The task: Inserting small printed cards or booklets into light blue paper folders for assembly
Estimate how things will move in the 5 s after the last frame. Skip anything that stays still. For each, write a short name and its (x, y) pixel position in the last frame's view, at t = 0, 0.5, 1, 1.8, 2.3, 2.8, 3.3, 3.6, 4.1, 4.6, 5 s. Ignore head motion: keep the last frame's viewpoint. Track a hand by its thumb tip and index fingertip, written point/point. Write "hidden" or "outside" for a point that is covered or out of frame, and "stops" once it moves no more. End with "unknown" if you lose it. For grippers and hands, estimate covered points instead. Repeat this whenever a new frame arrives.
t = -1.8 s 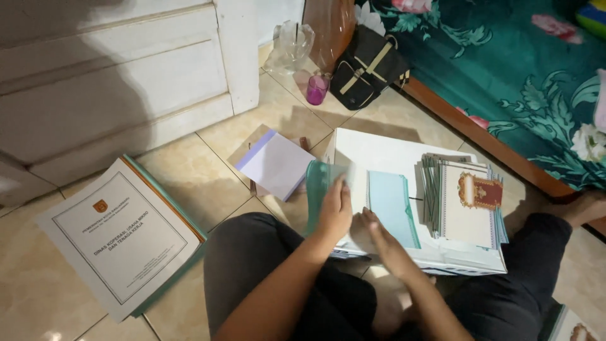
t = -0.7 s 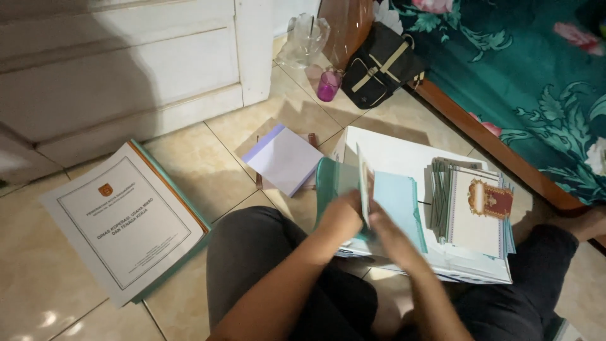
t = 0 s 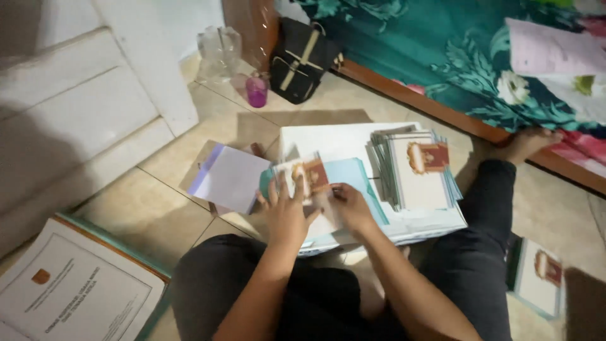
cream and light blue folding card: (308, 192) (413, 172) (409, 168) (409, 168) (409, 168) (409, 168) (409, 168) (409, 168) (409, 168) hidden hidden
cream and light blue folding card: (352, 180) (352, 180) (321, 198) (308, 199) (324, 185) (287, 177) (300, 188) (305, 194) (303, 195) (376, 160) (414, 172)
left hand: (318, 213)/(302, 181) (318, 209)/(297, 183) (298, 206)/(268, 182) (302, 202)/(295, 186) (323, 218)/(322, 202) (269, 190)/(269, 179) (296, 211)/(287, 191) (306, 214)/(305, 197) (303, 217)/(304, 199) (294, 208)/(268, 180) (291, 205)/(255, 178)
right hand: (332, 199)/(335, 185) (424, 174)/(440, 166) (365, 206)/(374, 188) (322, 212)/(333, 197) (360, 184)/(357, 166) (308, 224)/(306, 202) (310, 215)/(314, 191) (314, 205)/(321, 181) (321, 221)/(330, 202) (400, 170)/(398, 163) (378, 194)/(395, 184)

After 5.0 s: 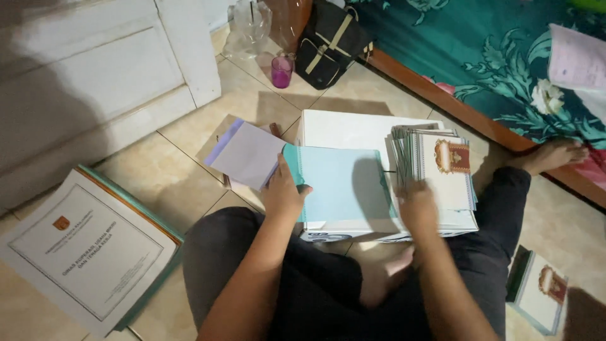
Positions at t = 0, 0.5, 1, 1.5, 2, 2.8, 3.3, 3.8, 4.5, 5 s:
cream and light blue folding card: (339, 185) (338, 182) (338, 186) (316, 183) (319, 185) (339, 179) (312, 184) (385, 161) (441, 168) (441, 168)
cream and light blue folding card: hidden hidden hidden (339, 178) (339, 178) (339, 178) (339, 178) (339, 178) (328, 189) (315, 201)
left hand: (310, 188)/(278, 156) (310, 189)/(279, 153) (344, 207)/(342, 185) (322, 192)/(323, 170) (323, 190)/(323, 169) (335, 176)/(330, 195) (317, 185)/(314, 160) (326, 185)/(314, 160) (317, 188)/(277, 162) (322, 190)/(303, 162)
right hand: (399, 189)/(417, 181) (390, 195)/(395, 189) (384, 189)/(385, 189) (335, 193)/(339, 176) (343, 214)/(351, 195) (353, 178)/(352, 183) (333, 210)/(339, 196) (415, 171)/(416, 163) (370, 203)/(393, 191) (399, 189)/(405, 183)

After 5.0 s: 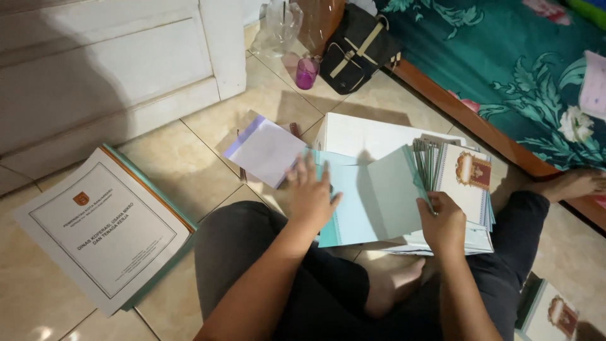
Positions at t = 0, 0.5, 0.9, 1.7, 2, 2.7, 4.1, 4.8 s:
cream and light blue folding card: (367, 199) (356, 204) (351, 206) (349, 196) (372, 194) (317, 198) (342, 155) (348, 177)
white cardboard box: (402, 179) (402, 179) (402, 179) (402, 179) (402, 179) (402, 179) (402, 179) (429, 175)
left hand: (340, 195)/(324, 166) (344, 202)/(343, 170) (350, 213)/(350, 185) (361, 235)/(365, 216) (367, 223)/(357, 200) (327, 198)/(331, 178) (332, 217)/(332, 193) (344, 162)/(320, 154)
right hand: (417, 203)/(424, 197) (366, 218)/(374, 214) (391, 205)/(395, 185) (377, 203)/(392, 197) (391, 206)/(405, 192) (328, 221)/(335, 196) (362, 189)/(360, 171) (455, 199)/(467, 176)

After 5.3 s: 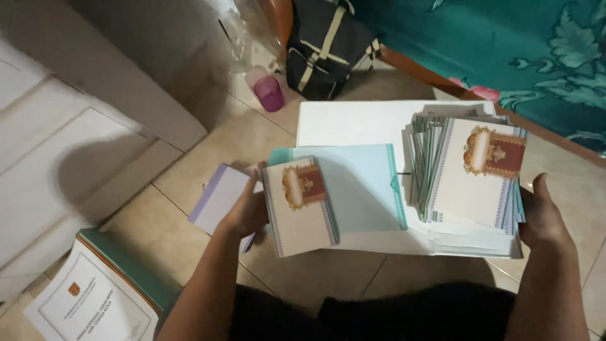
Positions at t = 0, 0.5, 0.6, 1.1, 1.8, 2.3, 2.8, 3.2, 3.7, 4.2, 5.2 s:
cream and light blue folding card: (298, 207) (304, 222) (301, 217) (307, 215) (385, 160) (430, 174) stops
cream and light blue folding card: (360, 188) (360, 188) (360, 188) (360, 188) (360, 188) (328, 198) (325, 196) (330, 199) (319, 202) (304, 206) (297, 207)
white cardboard box: (402, 174) (375, 180) stops
left hand: (256, 169)/(291, 187) (282, 191)/(259, 184) (287, 199)/(266, 192) (284, 191)/(278, 182) (280, 182)/(270, 183) (272, 188)/(265, 189) (274, 198)/(261, 197) (325, 210)/(323, 195) (320, 205)/(324, 199) (311, 195)/(307, 177) (292, 183)/(280, 155)
right hand: (543, 177)/(496, 188) (526, 158)/(527, 155) (450, 178)/(446, 167) (326, 227)/(346, 201) (414, 180)/(416, 174) (380, 196)/(399, 180) (385, 198)/(396, 181) (385, 199)/(391, 193) (362, 201)/(366, 200) (324, 231)/(328, 208) (305, 248)/(311, 216)

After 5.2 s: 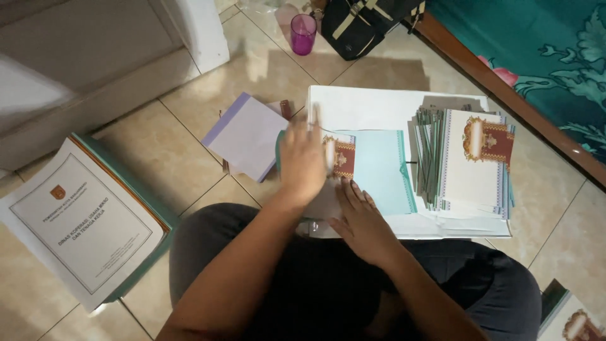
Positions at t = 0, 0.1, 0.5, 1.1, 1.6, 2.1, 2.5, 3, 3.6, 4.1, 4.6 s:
cream and light blue folding card: (331, 172) (332, 173) (333, 176) (361, 155) (471, 166) stops
cream and light blue folding card: (382, 169) (382, 169) (382, 169) (382, 169) (382, 169) (338, 176) (352, 178) (331, 177) (364, 165) (336, 160) (332, 166)
left hand: (325, 146)/(319, 112) (328, 156)/(343, 130) (336, 172)/(342, 147) (336, 144)/(325, 116) (295, 156)/(279, 135) (289, 125)/(288, 123) (324, 159)/(327, 141) (319, 151)/(318, 139) (337, 156)/(334, 165) (334, 134)/(314, 113) (334, 138)/(328, 138)
right hand: (329, 217)/(337, 185) (333, 213)/(339, 182) (343, 206)/(353, 175) (372, 190)/(375, 175) (497, 182)/(510, 178) (384, 183)/(410, 157) (400, 185)/(417, 167) (346, 224)/(349, 200) (397, 184)/(411, 167) (333, 200)/(344, 177) (345, 206)/(336, 170)

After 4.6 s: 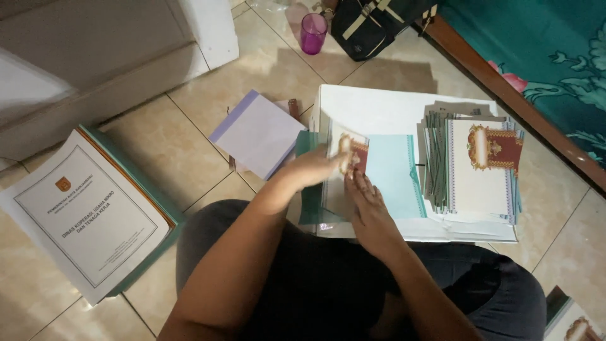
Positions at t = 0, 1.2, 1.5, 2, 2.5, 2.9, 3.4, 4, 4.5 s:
cream and light blue folding card: (346, 170) (475, 163) (492, 166) (492, 166) (492, 166) (492, 166) (492, 166) (492, 166) hidden
cream and light blue folding card: (394, 173) (394, 173) (382, 173) (385, 166) (359, 170) (368, 170) (422, 162) (465, 148) (503, 160)
left hand: (348, 142)/(340, 142) (319, 160)/(280, 127) (308, 144)/(307, 131) (316, 129)/(304, 113) (331, 152)/(320, 130) (353, 166)/(336, 152) (410, 204)/(376, 149) (396, 173)/(390, 142) (459, 169)/(433, 146)
right hand: (356, 210)/(347, 174) (502, 180)/(506, 175) (468, 178)/(491, 164) (438, 175)/(437, 156) (356, 205)/(353, 182) (362, 196)/(386, 166) (391, 171)/(386, 161) (463, 166)/(459, 164) (497, 166)/(494, 162)

